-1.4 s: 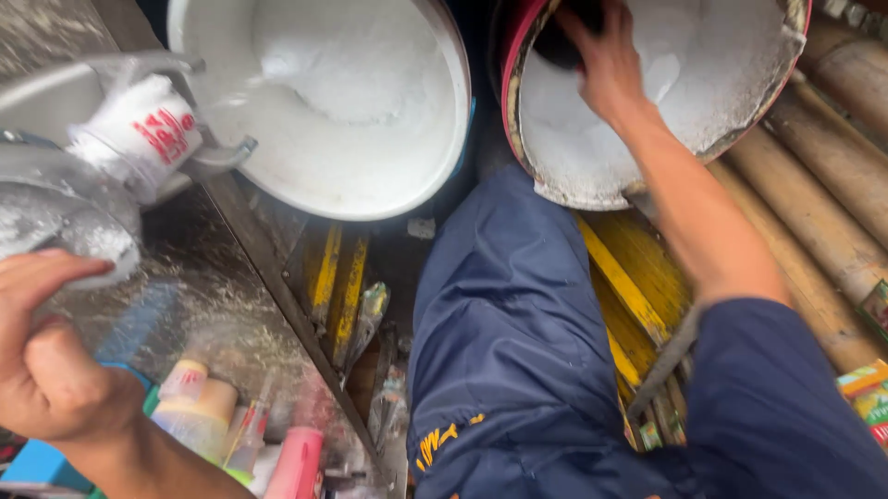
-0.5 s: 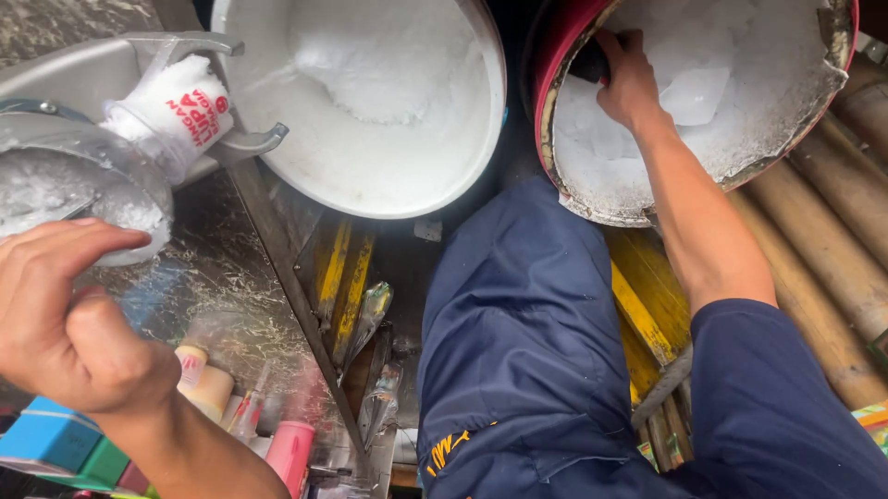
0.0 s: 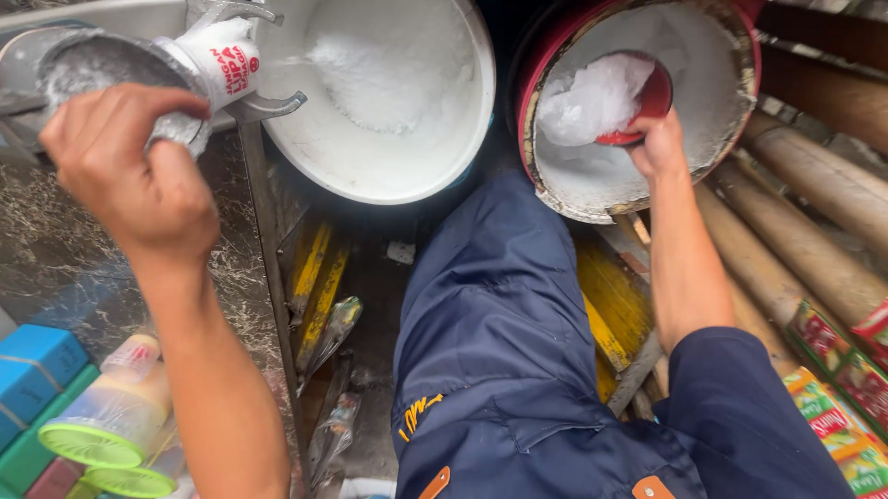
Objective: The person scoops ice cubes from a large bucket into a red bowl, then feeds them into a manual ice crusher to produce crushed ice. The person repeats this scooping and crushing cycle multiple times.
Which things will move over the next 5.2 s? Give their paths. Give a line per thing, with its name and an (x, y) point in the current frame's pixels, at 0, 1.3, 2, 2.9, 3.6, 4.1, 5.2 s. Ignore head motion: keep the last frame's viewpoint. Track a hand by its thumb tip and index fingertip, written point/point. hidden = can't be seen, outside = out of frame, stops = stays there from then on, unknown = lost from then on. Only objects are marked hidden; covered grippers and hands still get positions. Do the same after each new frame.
red and black bowl: (624, 98) (529, 181) (529, 191) (508, 196) (516, 202) (519, 200) (485, 192)
ice crusher lever with red handle: (49, 128) (192, 125) hidden (212, 122) (209, 137) hidden (180, 123)
left hand: (167, 155)/(199, 132) (277, 119)/(282, 116) (222, 133)/(242, 130) (296, 124)/(296, 131) (290, 134)/(291, 138) unknown
right hand: (634, 125)/(644, 83) (550, 218)/(550, 183) (550, 222)/(548, 180) (533, 229)/(530, 177) (537, 233)/(535, 180) (539, 229)/(537, 178) (508, 219)/(503, 170)

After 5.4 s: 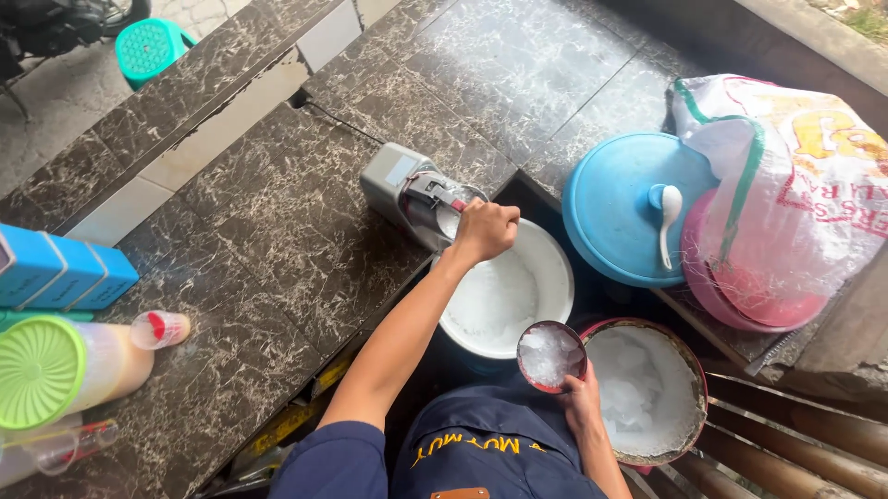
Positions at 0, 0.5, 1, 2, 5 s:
red and black bowl: (551, 356) (548, 354) (545, 351) (557, 361) (643, 377)
ice crusher lever with red handle: (458, 205) (474, 206) (456, 212) (465, 210) (468, 165)
left hand: (512, 226)/(512, 231) (520, 233)/(517, 237) (508, 237)/(507, 242) (515, 235)/(516, 240) (500, 191)/(500, 195)
right hand: (562, 380)/(571, 348) (560, 376)/(566, 345) (559, 374)/(567, 343) (566, 386)/(577, 356) (638, 378)/(674, 377)

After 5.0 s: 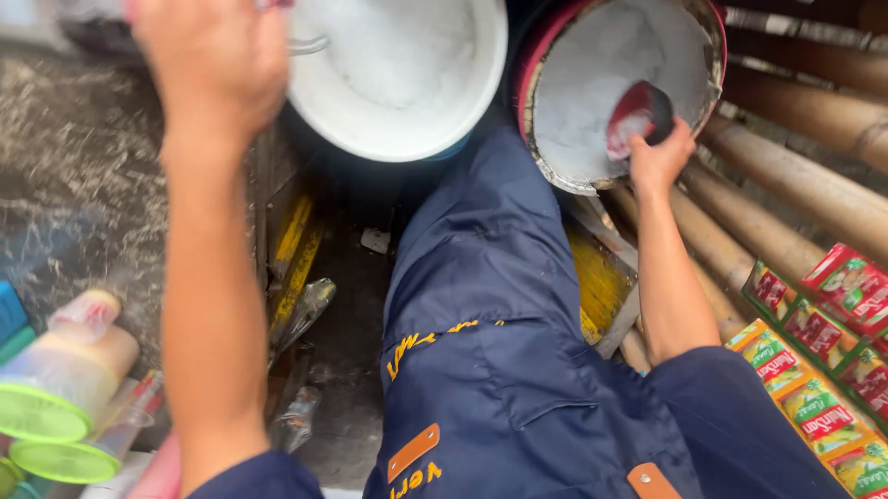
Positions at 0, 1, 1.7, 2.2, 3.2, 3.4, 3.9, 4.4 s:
red and black bowl: (640, 119) hidden (573, 109) (612, 142) (491, 148) (491, 153) stops
ice crusher lever with red handle: (128, 11) hidden hidden hidden (225, 39) (237, 52) (256, 43) (264, 46)
left hand: (245, 18)/(254, 22) (279, 21)/(300, 3) (265, 29)/(284, 8) unknown
right hand: (633, 125)/(683, 102) (549, 41)/(550, 15) (586, 115)/(575, 83) (611, 180)/(608, 142) (517, 178)/(511, 140) (518, 181)/(513, 137) (514, 192)/(512, 147) (519, 197)/(517, 152)

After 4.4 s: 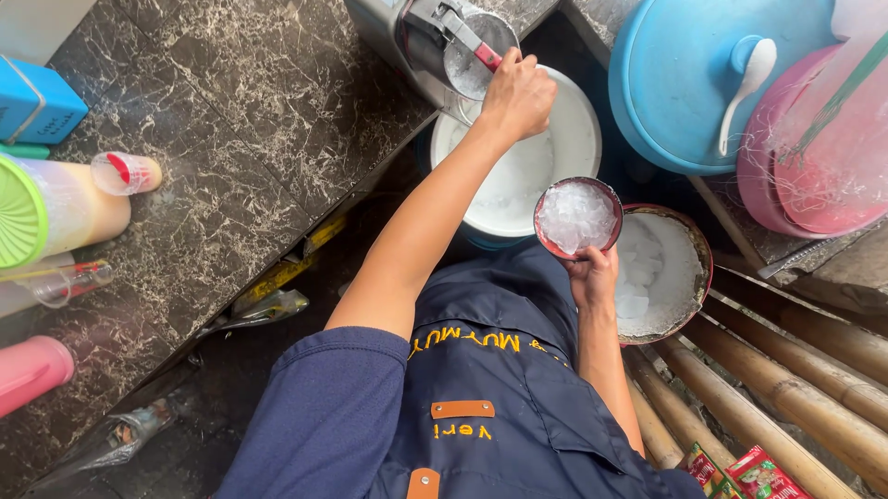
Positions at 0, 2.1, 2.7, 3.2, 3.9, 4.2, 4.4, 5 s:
red and black bowl: (579, 218) (637, 210) (622, 236) (628, 240) (588, 237) (590, 238) (611, 247) (632, 258)
ice crusher lever with red handle: (487, 55) hidden hidden hidden hidden hidden hidden outside
left hand: (537, 103)/(533, 104) (533, 36)/(520, 47) (512, 47)/(523, 51) (508, 47)/(520, 50) (503, 44)/(514, 47) (504, 38)/(515, 41) stops
right hand: (582, 253)/(593, 222) (630, 229)/(663, 230) (609, 256)/(634, 229) (604, 250)/(645, 240) (582, 242)/(595, 226) (594, 252)/(605, 230) (608, 266)/(617, 250) (623, 271)/(629, 261)

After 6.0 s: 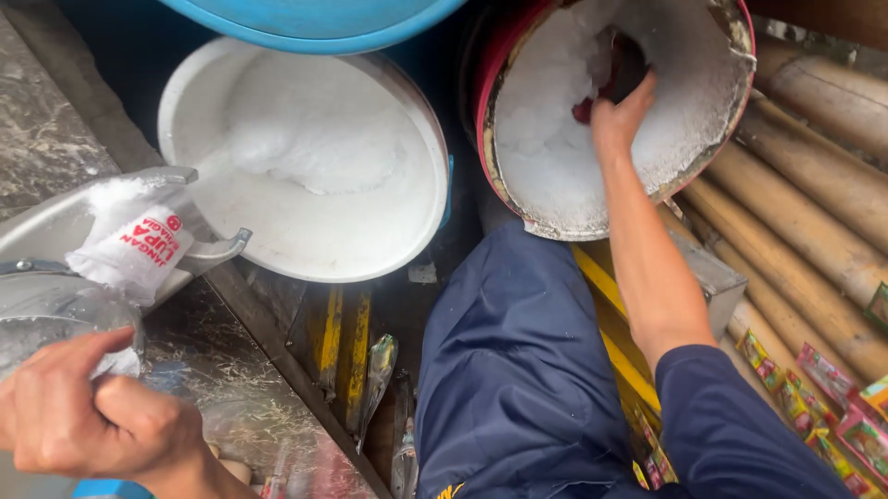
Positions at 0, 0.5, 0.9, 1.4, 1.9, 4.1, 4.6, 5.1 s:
red and black bowl: (613, 73) (598, 93) (617, 147) (549, 238) (426, 258) (515, 186) (626, 119) (535, 86)
ice crusher lever with red handle: hidden hidden (57, 400) (170, 313) (193, 281) hidden hidden hidden
left hand: (147, 374)/(157, 342) (147, 358)/(158, 322) (163, 341)/(181, 311) (252, 275)/(248, 272) (267, 266)/(268, 264) (181, 410)/(181, 389) (130, 479)/(142, 442) (107, 477)/(112, 433)
right hand: (609, 82)/(648, 49) (608, 131)/(623, 83) (618, 188)/(642, 139) (574, 278)/(572, 238) (462, 294)/(439, 235) (537, 238)/(510, 216) (617, 144)/(674, 101) (561, 97)/(550, 57)

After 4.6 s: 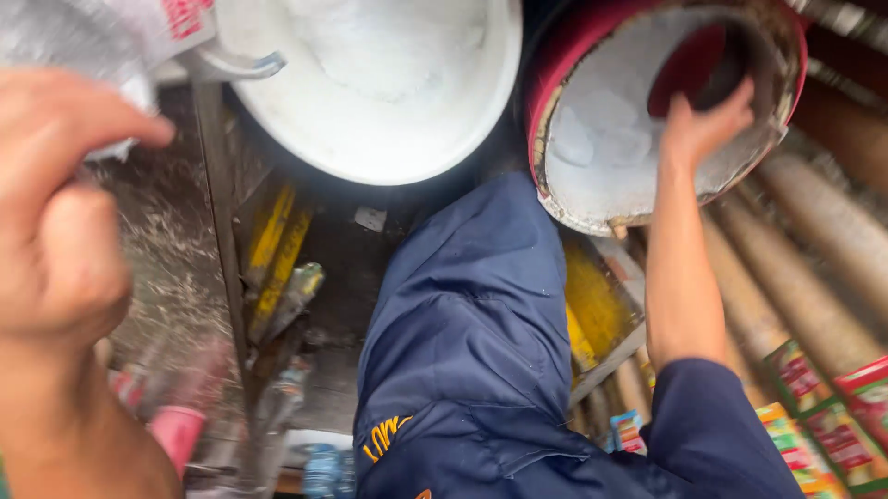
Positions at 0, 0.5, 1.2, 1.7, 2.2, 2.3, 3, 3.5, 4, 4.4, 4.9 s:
red and black bowl: (701, 69) (630, 1) (609, 35) (597, 56) (616, 90) (667, 48) (642, 49) (631, 83) (580, 53) (580, 106) (582, 61)
left hand: (105, 203)/(136, 156) (64, 182)/(91, 114) (65, 186)/(97, 124) (82, 183)/(116, 119) (53, 206)/(94, 141) (44, 208)/(85, 143) (2, 170)/(55, 109) (13, 198)/(67, 136) (9, 168)/(72, 108) (5, 168)/(68, 106) (27, 175)/(81, 116)
right hand: (678, 94)/(756, 65) (644, 26)/outside unknown

